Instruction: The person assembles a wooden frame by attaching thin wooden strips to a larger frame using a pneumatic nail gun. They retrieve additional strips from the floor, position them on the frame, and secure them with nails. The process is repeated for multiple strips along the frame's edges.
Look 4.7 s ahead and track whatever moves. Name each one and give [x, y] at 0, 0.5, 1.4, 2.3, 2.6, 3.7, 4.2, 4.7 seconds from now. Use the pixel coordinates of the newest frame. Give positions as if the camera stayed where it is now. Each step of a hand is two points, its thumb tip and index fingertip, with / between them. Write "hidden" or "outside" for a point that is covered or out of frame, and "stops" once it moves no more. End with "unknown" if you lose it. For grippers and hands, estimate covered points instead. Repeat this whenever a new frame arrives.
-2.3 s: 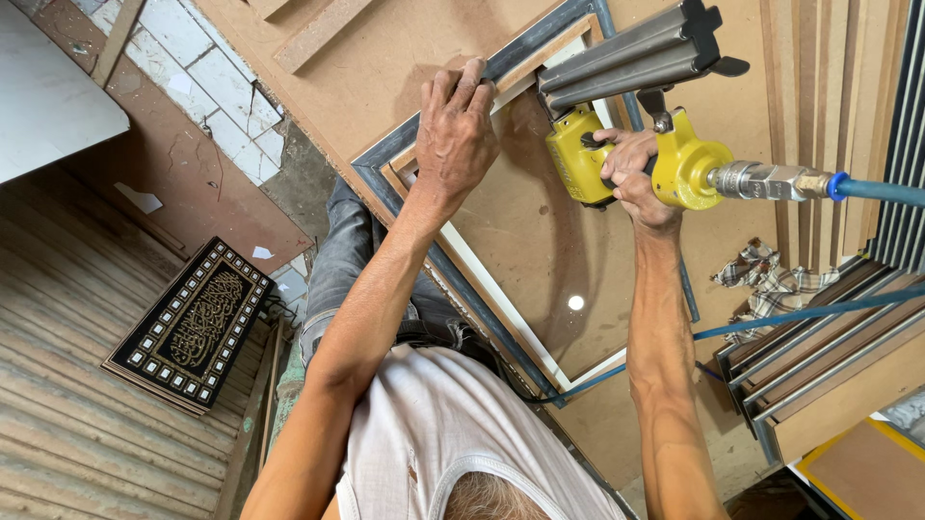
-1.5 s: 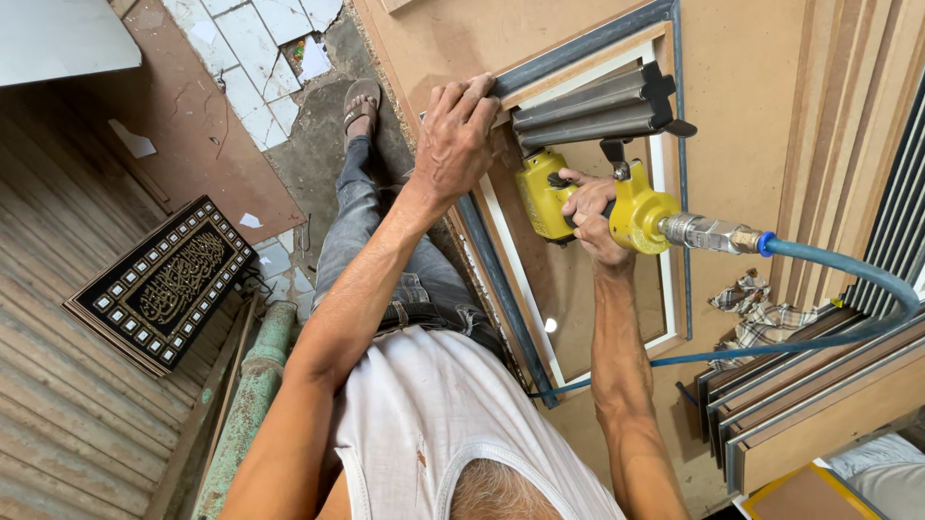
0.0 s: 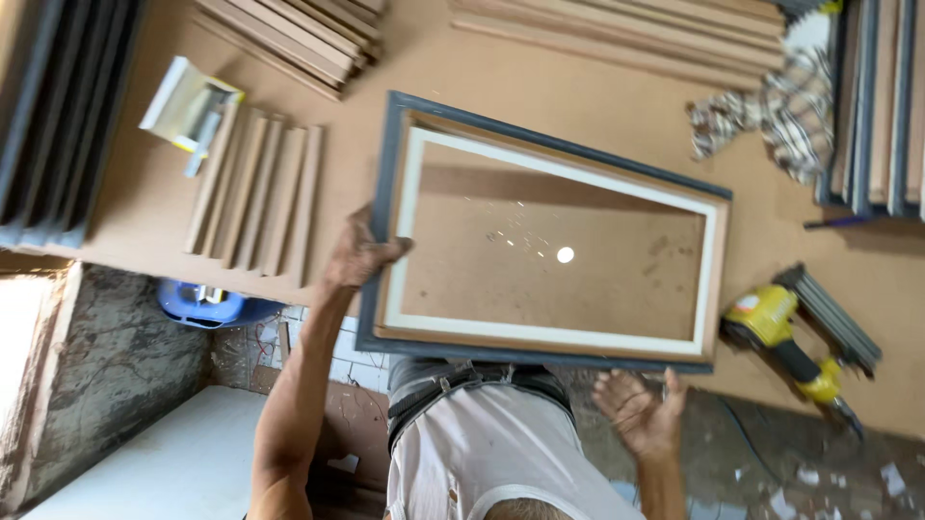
gray glazed picture frame with white border: [552, 243] [284, 98] [11, 61] hidden hidden hidden hidden hidden
gray glazed picture frame with white border: hidden outside outside outside outside [613, 63] [512, 238] [538, 230]
short wooden strip: [393, 224] [163, 273] outside hidden hidden hidden hidden hidden
left hand: [406, 247]/[396, 214] [141, 286]/[94, 251] outside [508, 201]/[498, 182] [490, 225]/[480, 212] [433, 48]/[444, 42] [333, 254]/[329, 262] [574, 172]/[576, 142]
right hand: [678, 362]/[633, 359] [483, 100]/[469, 100] [133, 25]/[175, 46] [736, 97]/[743, 91] [783, 12]/outside [679, 251]/[700, 210] [655, 368]/[660, 346] [795, 358]/[791, 357]

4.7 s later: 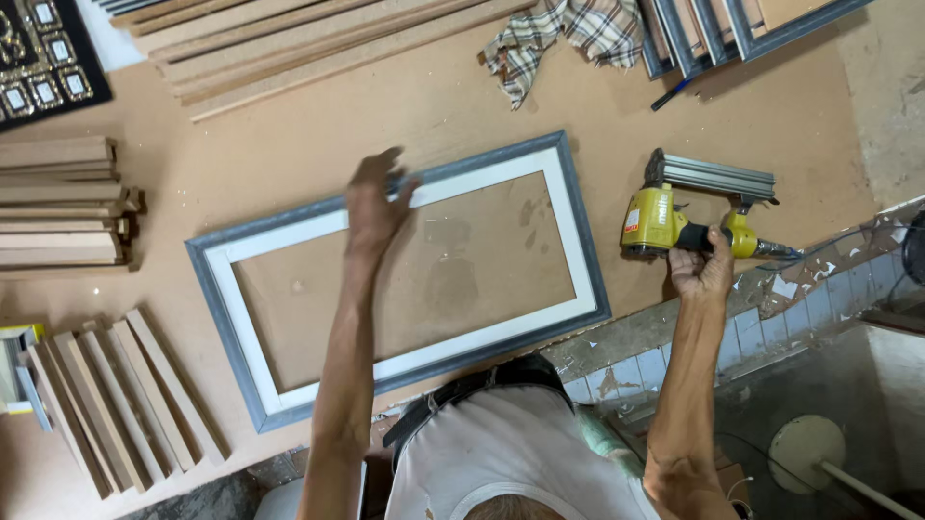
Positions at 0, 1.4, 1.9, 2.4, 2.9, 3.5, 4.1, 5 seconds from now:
yellow pneumatic nail gun: [694, 220] [684, 208] [696, 217] [696, 216] [696, 206] [696, 216] [573, 210] [517, 237]
long thin wooden strip: hidden [369, 138] [394, 201] [402, 197] [393, 198] [386, 215] [381, 217] [375, 216]
left hand: [412, 180]/[394, 151] [379, 140]/[375, 129] [397, 204]/[398, 195] [394, 203]/[404, 192] [388, 200]/[389, 195] [459, 188]/[463, 185] [462, 186]/[464, 182] [433, 187]/[442, 179]
right hand: [711, 224]/[708, 221] [673, 208]/[699, 195] [699, 203]/[714, 202] [706, 202]/[743, 172] [711, 189]/[737, 177] [705, 213]/[719, 205] [585, 223]/[591, 219] [531, 248]/[539, 238]

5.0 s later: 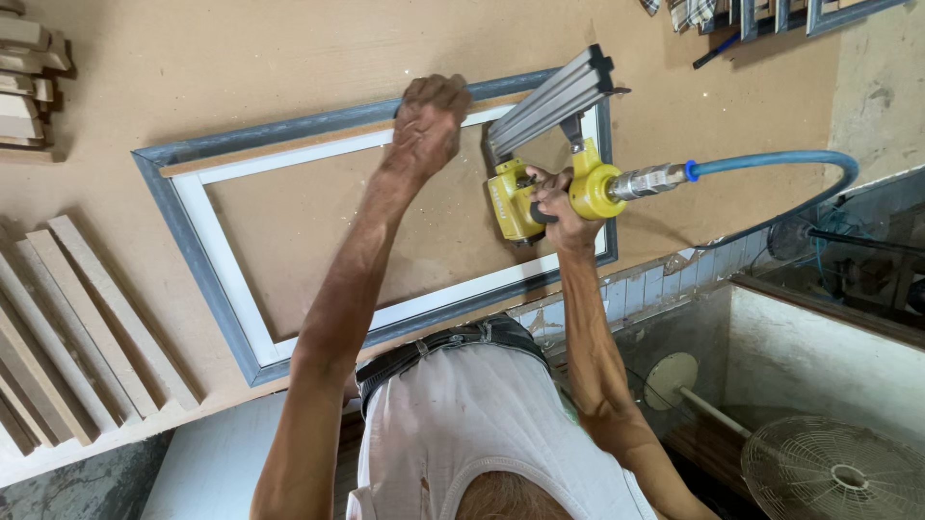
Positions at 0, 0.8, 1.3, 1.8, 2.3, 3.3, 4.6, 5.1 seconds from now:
yellow pneumatic nail gun: [552, 181] [517, 182] [411, 192] [400, 202] [465, 175] [404, 145] [414, 142] [421, 153]
gray glazed picture frame with white border: [390, 224] [390, 224] [390, 224] [390, 224] [384, 214] [380, 196] stops
long thin wooden strip: [369, 130] [385, 126] [401, 114] [404, 114] [376, 117] [350, 110] stops
left hand: [447, 107]/[460, 99] [404, 117]/[412, 114] [281, 137]/[284, 128] [297, 139]/[307, 124] [230, 175]/[214, 137] [104, 294]/[64, 282] unknown
right hand: [549, 194]/[561, 185] [516, 199]/[524, 194] [410, 213]/[419, 198] [399, 219]/[409, 211] [470, 191]/[484, 161] [403, 153]/[403, 133] [425, 155]/[426, 139] [432, 168]/[432, 153]

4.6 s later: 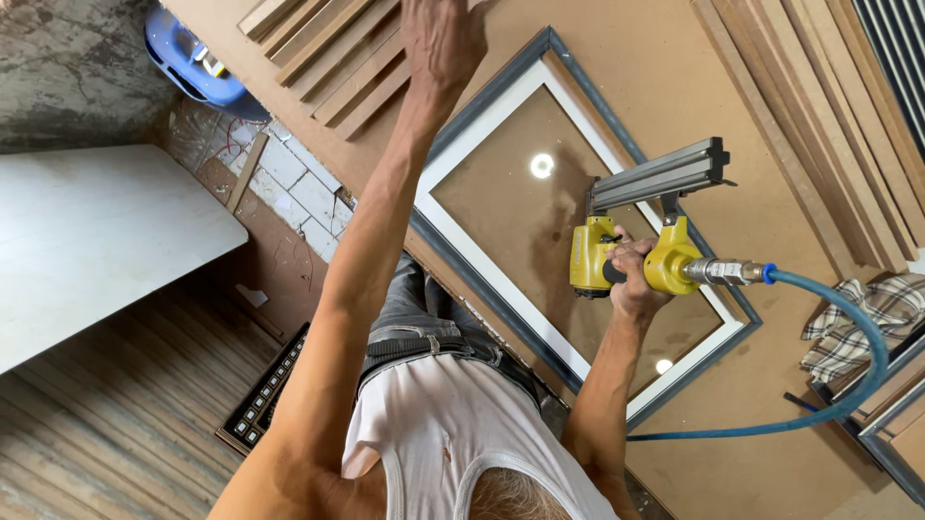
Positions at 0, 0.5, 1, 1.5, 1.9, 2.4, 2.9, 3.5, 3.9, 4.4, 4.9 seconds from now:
short wooden strip: hidden hidden [472, 63] [446, 150] hidden hidden hidden [397, 86] stops
right hand: [630, 251]/[645, 245] [618, 261]/[634, 256] [624, 257]/[635, 253] [641, 244]/[651, 241] [647, 242]/[657, 236] [638, 250]/[652, 244] [633, 250]/[646, 244] [634, 246]/[651, 236] [638, 240]/[650, 235] [636, 240]/[648, 234] [637, 249]/[648, 245]

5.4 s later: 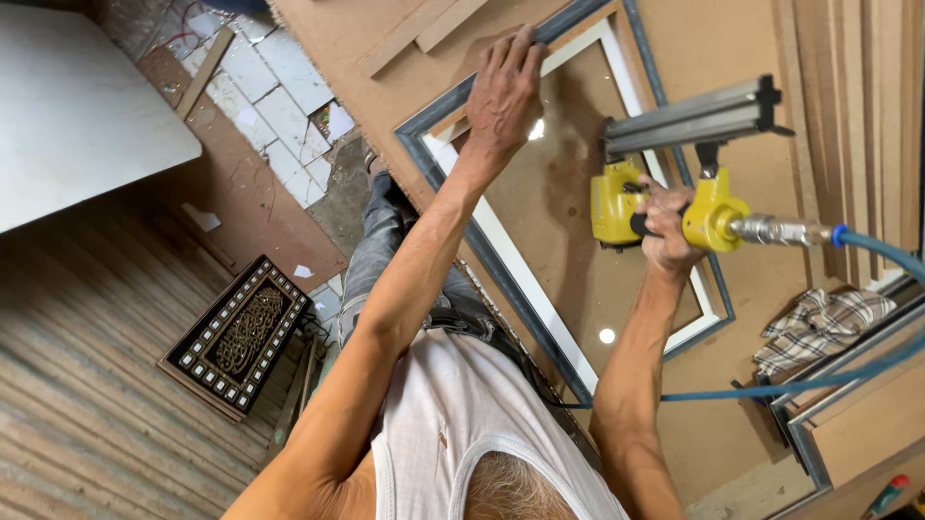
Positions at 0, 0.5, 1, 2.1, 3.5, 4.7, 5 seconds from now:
yellow pneumatic nail gun: [668, 188] [659, 113] [658, 115] [586, 164] [640, 460] [633, 487] [626, 484]
gray glazed picture frame with white border: [567, 202] [567, 202] [567, 202] [567, 202] [695, 268] [642, 285] [642, 285]
long thin wooden strip: [672, 159] [672, 159] [672, 159] [672, 159] [569, 279] [522, 329] [522, 329]
short wooden strip: [520, 72] [534, 83] [530, 89] [525, 79] [744, 397] [672, 399] [672, 399]
long thin wooden strip: hidden hidden hidden hidden hidden [744, 156] [700, 156]
left hand: [526, 70]/[538, 36] [536, 91]/[534, 61] [536, 94]/[535, 63] [470, 125]/[469, 104] [745, 377]/[747, 366] [752, 173]/[763, 174] [717, 175]/[725, 176]
right hand: [661, 212]/[676, 202] [650, 146]/[664, 140] [656, 147]/[667, 151] [586, 205]/[597, 200] [643, 464]/[663, 473] [631, 490]/[643, 499] [626, 486]/[633, 492]

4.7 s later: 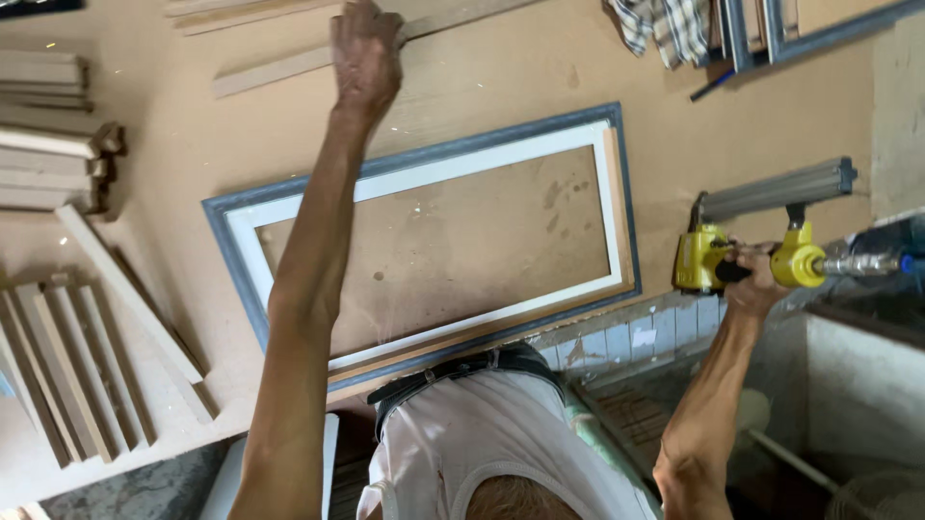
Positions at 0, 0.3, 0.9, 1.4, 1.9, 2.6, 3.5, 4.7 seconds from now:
yellow pneumatic nail gun: [752, 246] [744, 251] [746, 243] [744, 232] [740, 238] [744, 267] [732, 235] [558, 214]
long thin wooden strip: [376, 39] [360, 97] [428, 161] [437, 153] [427, 159] [412, 178] [418, 176] [405, 180]
left hand: [400, 30]/[402, 18] [388, 77]/[391, 69] [412, 168]/[425, 155] [452, 151]/[463, 138] [433, 156]/[448, 147] [468, 167]/[487, 147] [477, 158]/[481, 154] [457, 164]/[465, 155]
right hand: [753, 250]/[773, 240] [746, 253]/[759, 248] [750, 243]/[767, 234] [762, 221]/[771, 225] [761, 229]/[776, 218] [747, 261]/[756, 257] [729, 253]/[738, 252] [556, 234]/[566, 235]

